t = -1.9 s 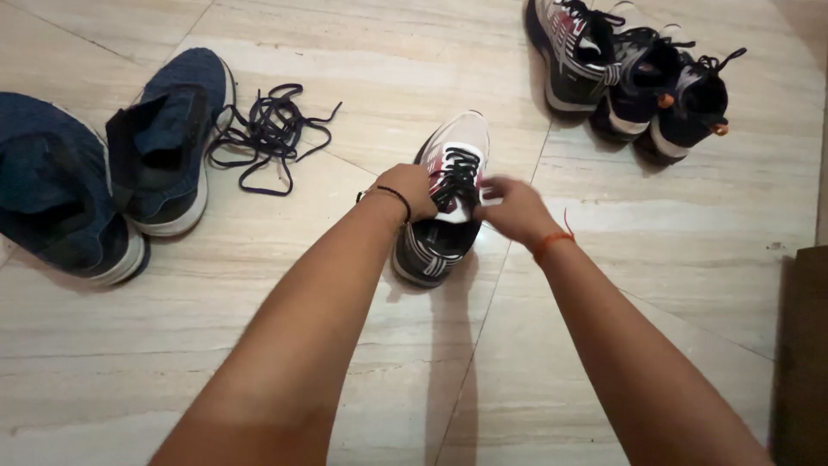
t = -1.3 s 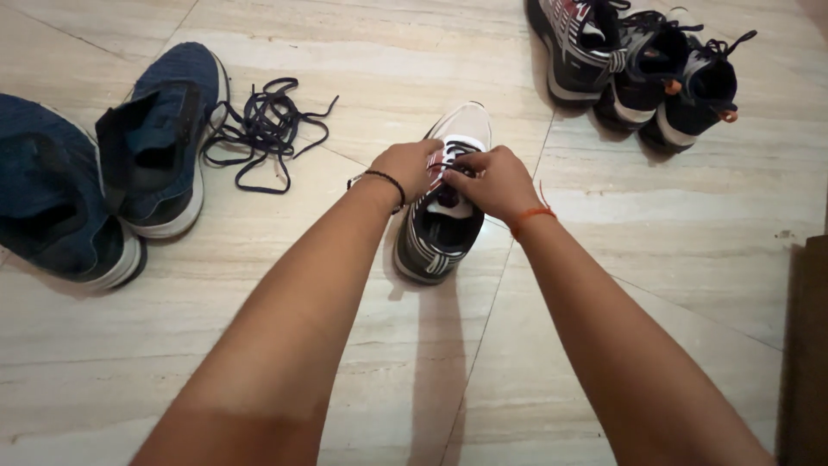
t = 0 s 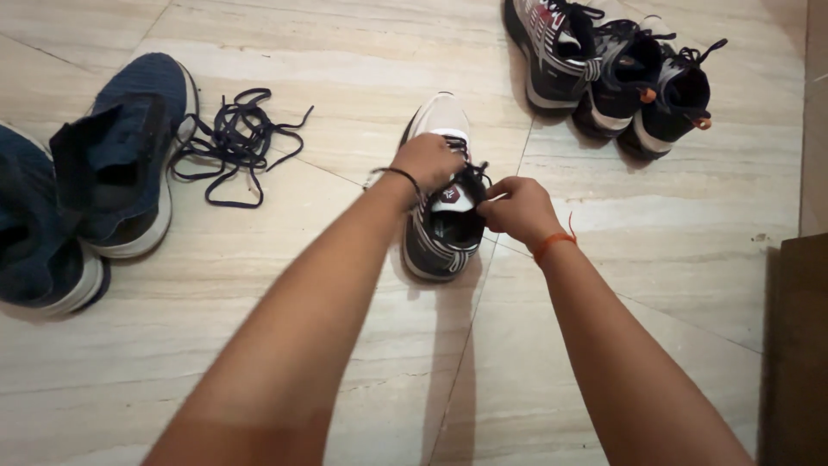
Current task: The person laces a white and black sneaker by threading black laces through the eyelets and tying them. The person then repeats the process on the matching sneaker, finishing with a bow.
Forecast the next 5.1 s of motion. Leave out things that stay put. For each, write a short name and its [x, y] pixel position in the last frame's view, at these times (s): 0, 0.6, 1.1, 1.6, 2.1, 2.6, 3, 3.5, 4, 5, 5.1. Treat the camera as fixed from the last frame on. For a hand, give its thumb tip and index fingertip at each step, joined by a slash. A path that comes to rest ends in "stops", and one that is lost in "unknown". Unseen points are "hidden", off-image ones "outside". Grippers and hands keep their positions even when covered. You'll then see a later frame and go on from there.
white and black sneaker: [441, 189] [439, 202] [438, 200] [428, 180] [444, 168] [438, 192] [428, 184] [425, 182] [440, 142] [430, 164] [426, 157]
black shoelace of the white sneaker: [463, 163] [453, 177] [459, 176] [449, 170] [467, 147] [463, 167] [453, 172] [452, 176] [467, 126] [452, 157] [453, 148]
left hand: [460, 160]/[448, 164] [348, 159]/[341, 145] [415, 189]/[413, 186] [386, 170]/[383, 167] [419, 159]/[422, 158] [412, 170]/[414, 157] [408, 161]/[413, 154] [412, 161]/[411, 161] [419, 129]/[417, 126] [396, 143]/[398, 147] [389, 136]/[389, 140]
right hand: [484, 208]/[486, 201] [478, 206]/[485, 214] [501, 204]/[499, 216] [500, 189]/[501, 185] [452, 191]/[456, 194] [465, 179]/[463, 188] [450, 182]/[451, 190] [463, 170]/[466, 191] [522, 120]/[485, 128] [481, 139]/[473, 157] [495, 138]/[496, 163]

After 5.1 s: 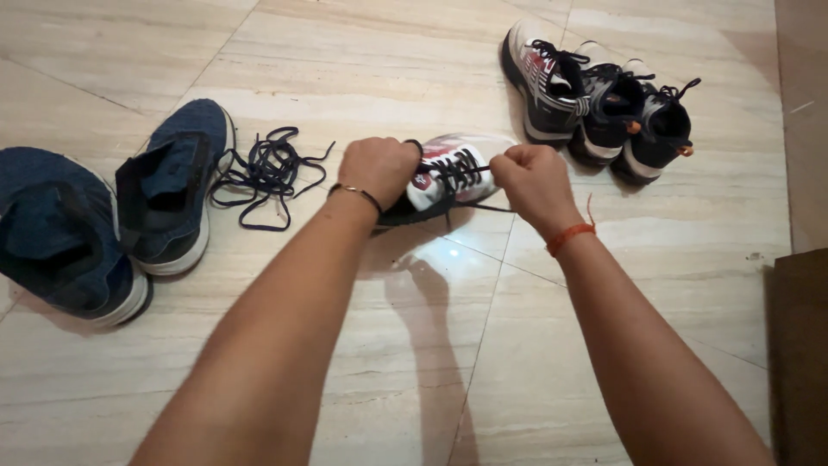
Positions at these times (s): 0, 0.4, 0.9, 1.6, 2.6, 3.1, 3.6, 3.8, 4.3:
white and black sneaker: [437, 180] [436, 185] [441, 174] [426, 187] [418, 222] [435, 236] [432, 252] [434, 254] [439, 265]
black shoelace of the white sneaker: [462, 171] [478, 135] [466, 161] [459, 170] [436, 224] [456, 236] [442, 250] [445, 248] [451, 256]
left hand: [405, 163]/[405, 165] [409, 161]/[415, 159] [406, 159]/[407, 163] [394, 169]/[395, 171] [406, 214]/[416, 207] [421, 222]/[436, 226] [412, 225]/[412, 218] [417, 205]/[436, 193] [408, 236]/[426, 226]
right hand: [499, 163]/[500, 184] [546, 103]/[509, 88] [493, 137]/[504, 156] [500, 129]/[506, 158] [441, 221]/[441, 227] [485, 194]/[484, 195] [474, 223]/[454, 179] [457, 214]/[445, 205] [471, 205]/[473, 207]

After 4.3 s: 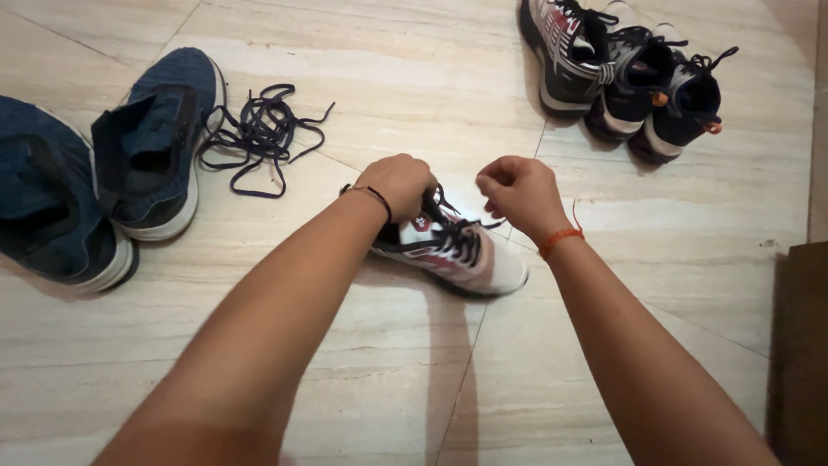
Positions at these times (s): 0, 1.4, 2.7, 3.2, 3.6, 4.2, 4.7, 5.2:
white and black sneaker: [442, 243] [417, 189] [400, 177] [440, 165] [427, 162] [418, 149] [402, 164] [436, 160]
black shoelace of the white sneaker: [455, 234] [452, 144] [455, 138] [473, 163] [464, 157] [446, 150] [440, 151] [462, 158]
left hand: [411, 212]/[430, 201] [424, 139]/[418, 138] [398, 130]/[389, 126] [426, 138]/[442, 132] [415, 134]/[427, 131] [407, 133]/[414, 125] [390, 147]/[400, 139] [426, 139]/[429, 128]
right hand: [480, 181]/[481, 183] [488, 142]/[491, 137] [521, 130]/[528, 139] [522, 139]/[493, 109] [489, 172]/[488, 163] [453, 160]/[468, 156] [585, 43]/[545, 57] [464, 187]/[475, 171]

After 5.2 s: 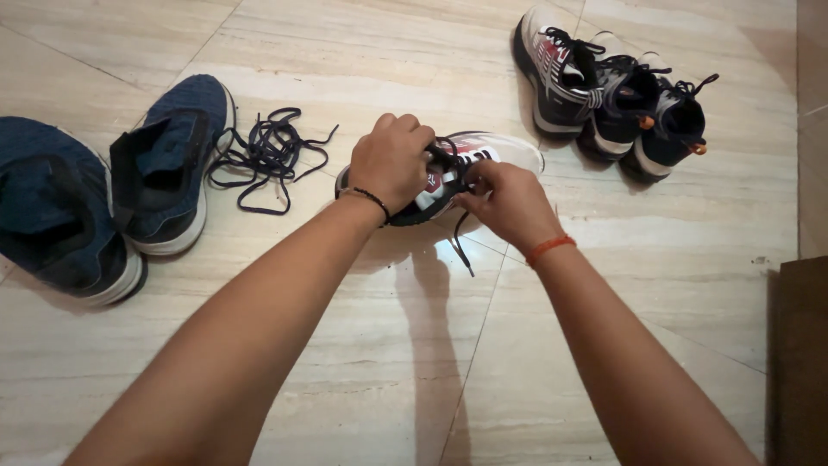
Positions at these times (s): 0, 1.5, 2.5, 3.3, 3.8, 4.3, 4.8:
white and black sneaker: [435, 176] [464, 136] [476, 154] [445, 190] [453, 215] [443, 227] [435, 217]
black shoelace of the white sneaker: [459, 175] [472, 125] [489, 138] [464, 156] [469, 178] [461, 195] [456, 189]
left hand: [424, 157]/[428, 146] [417, 155]/[413, 146] [396, 143]/[391, 169] [446, 188]/[434, 171] [448, 209]/[435, 197] [435, 209]/[425, 203] [434, 215]/[423, 205]
right hand: [461, 202]/[472, 187] [489, 176]/[483, 177] [502, 182]/[498, 187] [470, 172]/[477, 158] [507, 191]/[506, 189] [484, 197]/[489, 187] [516, 198]/[520, 192]

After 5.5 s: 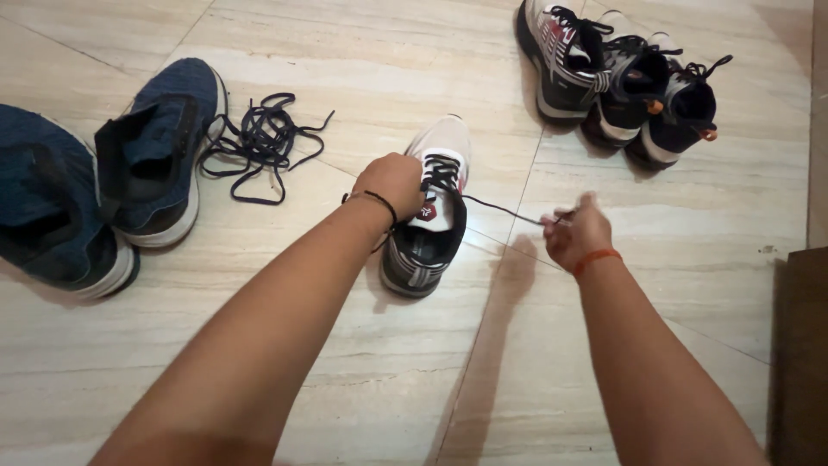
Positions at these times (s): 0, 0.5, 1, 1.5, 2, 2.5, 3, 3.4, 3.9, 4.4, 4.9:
white and black sneaker: [430, 207] [418, 212] [429, 213] [440, 214] [430, 207] [437, 192] [455, 185] [434, 197] [438, 186] [446, 188] [437, 188]
black shoelace of the white sneaker: [453, 183] [432, 183] [454, 226] [470, 231] [465, 227] [470, 202] [486, 169] [471, 208] [470, 181] [482, 178] [468, 158]
left hand: [422, 203]/[412, 189] [401, 196]/[404, 192] [430, 192]/[430, 192] [447, 202]/[444, 199] [448, 194]/[444, 192] [441, 182]/[438, 179] [439, 174]/[434, 172] [446, 179]/[439, 178] [420, 175]/[418, 174] [435, 182]/[437, 162] [437, 179]/[428, 155]
right hand: [590, 193]/[558, 211] [450, 201]/[444, 195] [455, 193]/[454, 195] [477, 197]/[479, 203] [467, 191]/[471, 192] [493, 182]/[485, 162] [531, 174]/[529, 179] [478, 180]/[465, 168] [590, 141]/[593, 144] [480, 179]/[494, 169] [477, 181]/[476, 198]

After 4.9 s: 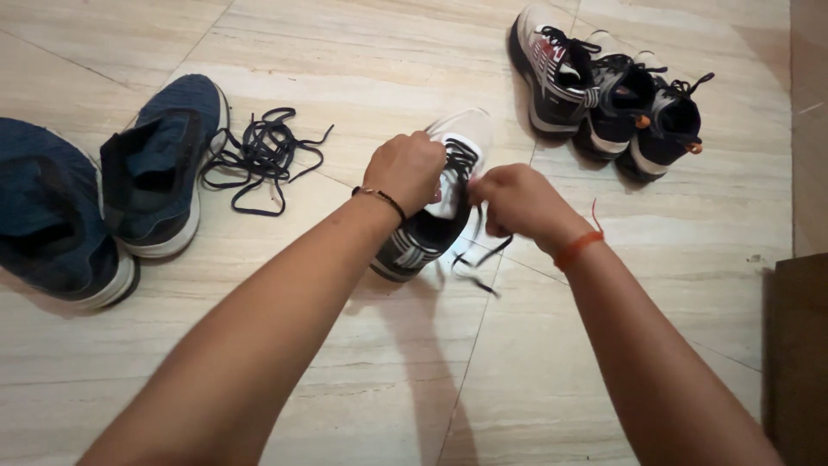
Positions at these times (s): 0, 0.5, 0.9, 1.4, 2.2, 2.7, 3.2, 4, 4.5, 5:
white and black sneaker: [435, 199] [438, 173] [441, 203] [447, 191] [446, 155] [445, 185] [448, 185] [477, 184] [442, 182] [488, 194]
black shoelace of the white sneaker: [464, 171] [455, 143] [450, 185] [460, 176] [449, 134] [450, 198] [458, 156] [471, 150] [439, 170] [467, 157]
left hand: [434, 190]/[427, 168] [434, 166]/[426, 146] [457, 182]/[462, 164] [457, 170]/[465, 155] [436, 168]/[423, 167] [467, 163]/[476, 145] [464, 171]/[467, 171] [427, 145]/[430, 153] [463, 153]/[461, 152] [312, 126]/[294, 130]
right hand: [474, 192]/[473, 209] [460, 198]/[499, 223] [480, 195]/[485, 215] [498, 174]/[493, 189] [468, 193]/[487, 174] [496, 179]/[496, 177] [498, 178]/[502, 176] [523, 176]/[527, 179] [483, 168]/[488, 169] [531, 182]/[533, 182]

